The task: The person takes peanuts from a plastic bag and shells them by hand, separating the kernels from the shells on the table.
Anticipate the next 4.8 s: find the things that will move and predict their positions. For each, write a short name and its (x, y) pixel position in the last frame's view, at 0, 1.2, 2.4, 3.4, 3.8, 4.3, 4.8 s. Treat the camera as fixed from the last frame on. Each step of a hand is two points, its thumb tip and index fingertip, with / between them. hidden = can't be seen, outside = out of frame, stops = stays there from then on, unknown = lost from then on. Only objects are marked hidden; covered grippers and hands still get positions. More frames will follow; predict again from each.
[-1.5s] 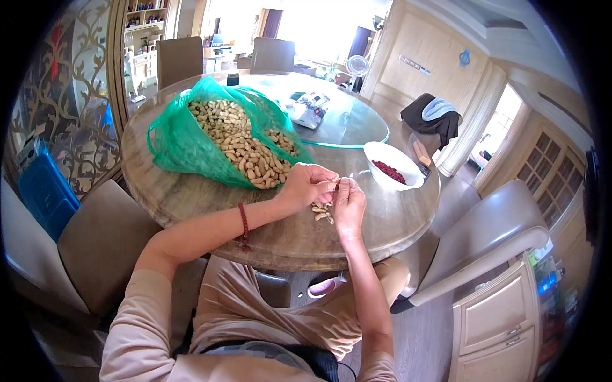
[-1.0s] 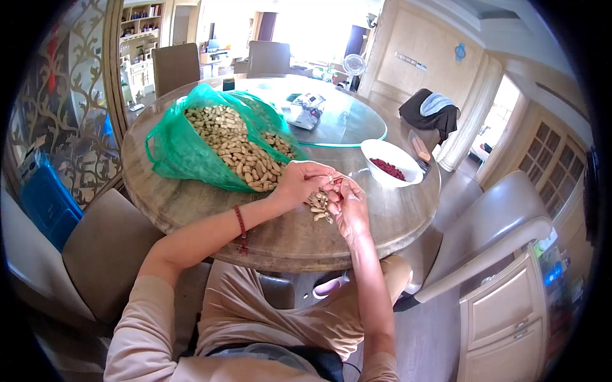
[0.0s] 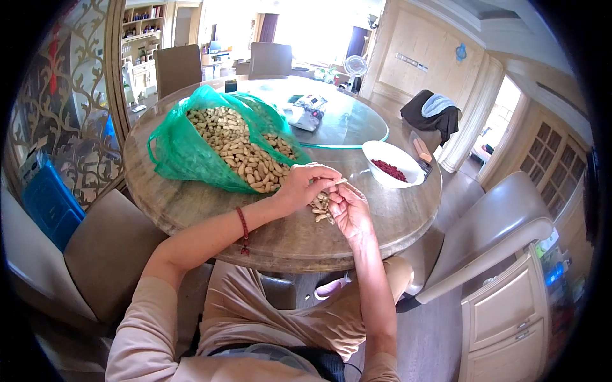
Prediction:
handful of red peanut kernels: (343, 200) (401, 172) hidden hidden hidden hidden hidden
peanut in shell: hidden hidden hidden hidden (317, 172) (327, 184) (332, 185)
left hand: (331, 183)/(338, 177) (325, 191)/(334, 183) (298, 173)/(307, 171) (289, 181)/(291, 179) (317, 170)/(313, 170) (324, 184)/(325, 188) (329, 196)/(338, 183)
right hand: (341, 185)/(336, 181) (410, 161)/(403, 157) (349, 178)/(347, 174) (351, 178)/(348, 176) (344, 181)/(344, 174) (330, 192)/(330, 183) (332, 187)/(337, 192)

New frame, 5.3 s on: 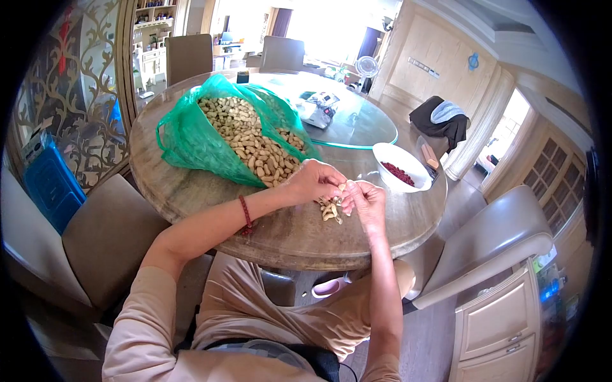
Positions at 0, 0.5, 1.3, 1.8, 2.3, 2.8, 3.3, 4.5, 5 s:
small peanut in shell: hidden hidden hidden hidden (315, 189) (333, 180) (341, 187) (345, 186) (343, 193)
left hand: (339, 193)/(345, 185) (339, 191)/(340, 186) (337, 179)/(340, 174) (333, 183)/(338, 178) (315, 186)/(319, 183) (325, 181)/(329, 177) (336, 185)/(341, 182) (338, 186)/(342, 183) (336, 200)/(347, 190)
right hand: (349, 183)/(342, 188) (343, 183)/(337, 188) (348, 183)/(341, 180) (355, 188)/(352, 179) (361, 190)/(359, 191) (363, 188)/(357, 184) (345, 189)/(344, 187) (343, 191)/(346, 185) (342, 193)/(346, 198)

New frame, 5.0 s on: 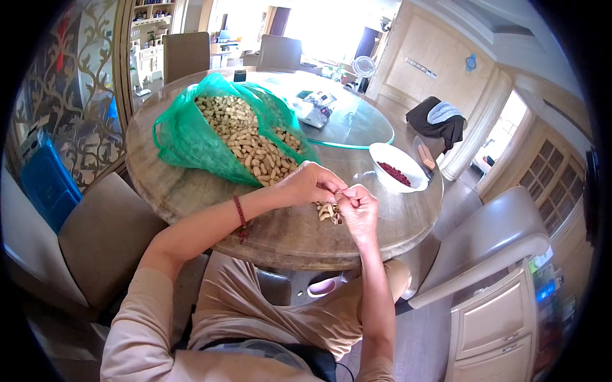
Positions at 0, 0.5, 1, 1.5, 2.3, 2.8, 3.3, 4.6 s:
peanut in shell: hidden hidden hidden hidden (324, 172) (337, 180) (338, 188) (337, 187)
left hand: (332, 200)/(344, 190) (332, 193)/(337, 188) (335, 188)/(339, 182) (310, 178)/(314, 174) (323, 177)/(328, 171) (329, 184)/(333, 178) (329, 196)/(341, 185) (332, 195)/(335, 185)
right hand: (338, 192)/(343, 198) (341, 189)/(340, 189) (350, 187)/(346, 183) (344, 194)/(345, 190) (298, 210)/(294, 209) (338, 186)/(339, 183) (336, 189)/(339, 188) (345, 187)/(340, 188)

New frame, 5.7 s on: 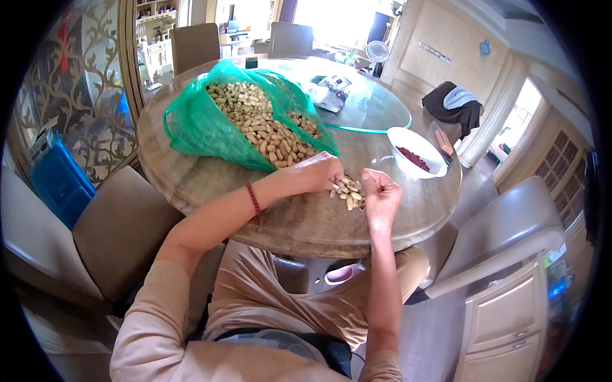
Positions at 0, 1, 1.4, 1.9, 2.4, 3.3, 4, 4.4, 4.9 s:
peanut in shell: hidden (349, 167) (360, 169) (358, 173) (358, 180) (354, 178) (358, 175) (361, 178) (364, 169)
left hand: (328, 185)/(336, 177) (341, 176)/(345, 174) (352, 172)/(355, 165) (350, 178)/(357, 166) (345, 190)/(361, 180) (352, 184)/(361, 181) (354, 175)/(359, 173) (355, 181)/(361, 178) (358, 174)/(366, 169)
right hand: (367, 174)/(368, 171) (362, 174)/(362, 175) (361, 173)/(358, 170) (356, 177)/(358, 175) (354, 180)/(358, 191) (355, 179)/(355, 179) (352, 181)/(363, 166) (352, 180)/(357, 169) (365, 175)/(369, 167)

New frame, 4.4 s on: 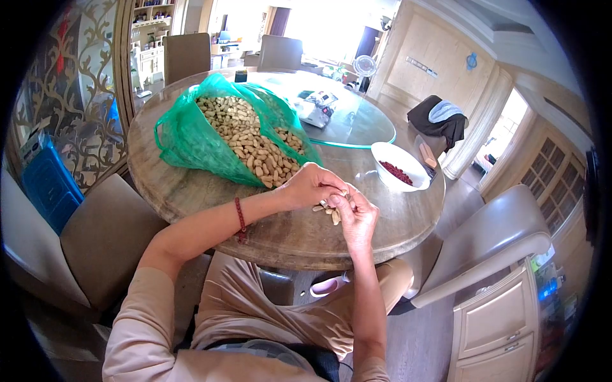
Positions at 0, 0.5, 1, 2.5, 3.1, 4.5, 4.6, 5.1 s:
peanut in shell: (344, 193) (348, 184) (343, 188) (344, 179) (343, 183) hidden hidden hidden
peanut in shell: hidden hidden hidden hidden hidden hidden (295, 169) (337, 187)
left hand: (338, 196)/(345, 193) (341, 188)/(349, 184) (339, 192)/(344, 187) (339, 186)/(345, 176) (338, 187)/(347, 181) (278, 187)/(282, 179) (285, 183)/(288, 176) (335, 184)/(340, 180)
right hand: (335, 195)/(341, 184) (348, 190)/(352, 182) (345, 190)/(344, 189) (348, 185)/(349, 180) (347, 187)/(346, 183) (375, 189)/(369, 190) (373, 189)/(368, 189) (340, 191)/(331, 193)

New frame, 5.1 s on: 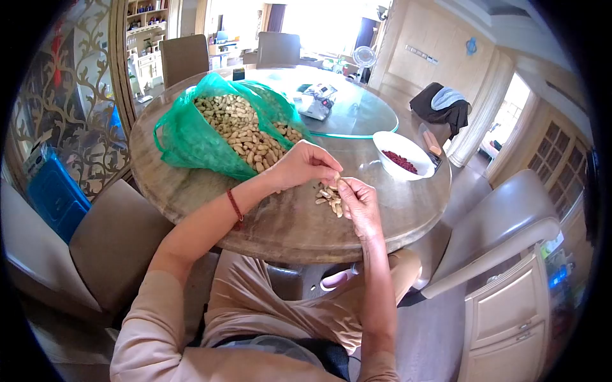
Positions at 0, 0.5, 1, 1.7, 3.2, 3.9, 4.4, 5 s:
peanut in shell: (338, 178) (345, 175) (349, 179) (342, 178) (351, 179) (348, 178) (346, 184) (330, 191)
handful of red peanut kernels: hidden hidden hidden hidden (351, 195) (351, 196) (363, 196) (376, 195)
left hand: (335, 175)/(340, 171) (337, 178)/(340, 172) (338, 189)/(350, 173) (337, 185)/(343, 179) (342, 181)/(351, 174) (341, 180)/(347, 169) (342, 187)/(342, 181) (335, 184)/(334, 182)
right hand: (340, 182)/(332, 185) (345, 181)/(347, 176) (344, 183)/(346, 183) (349, 179)/(342, 181) (351, 183)/(346, 181) (348, 185)/(344, 182) (336, 189)/(328, 193) (383, 174)/(374, 177)

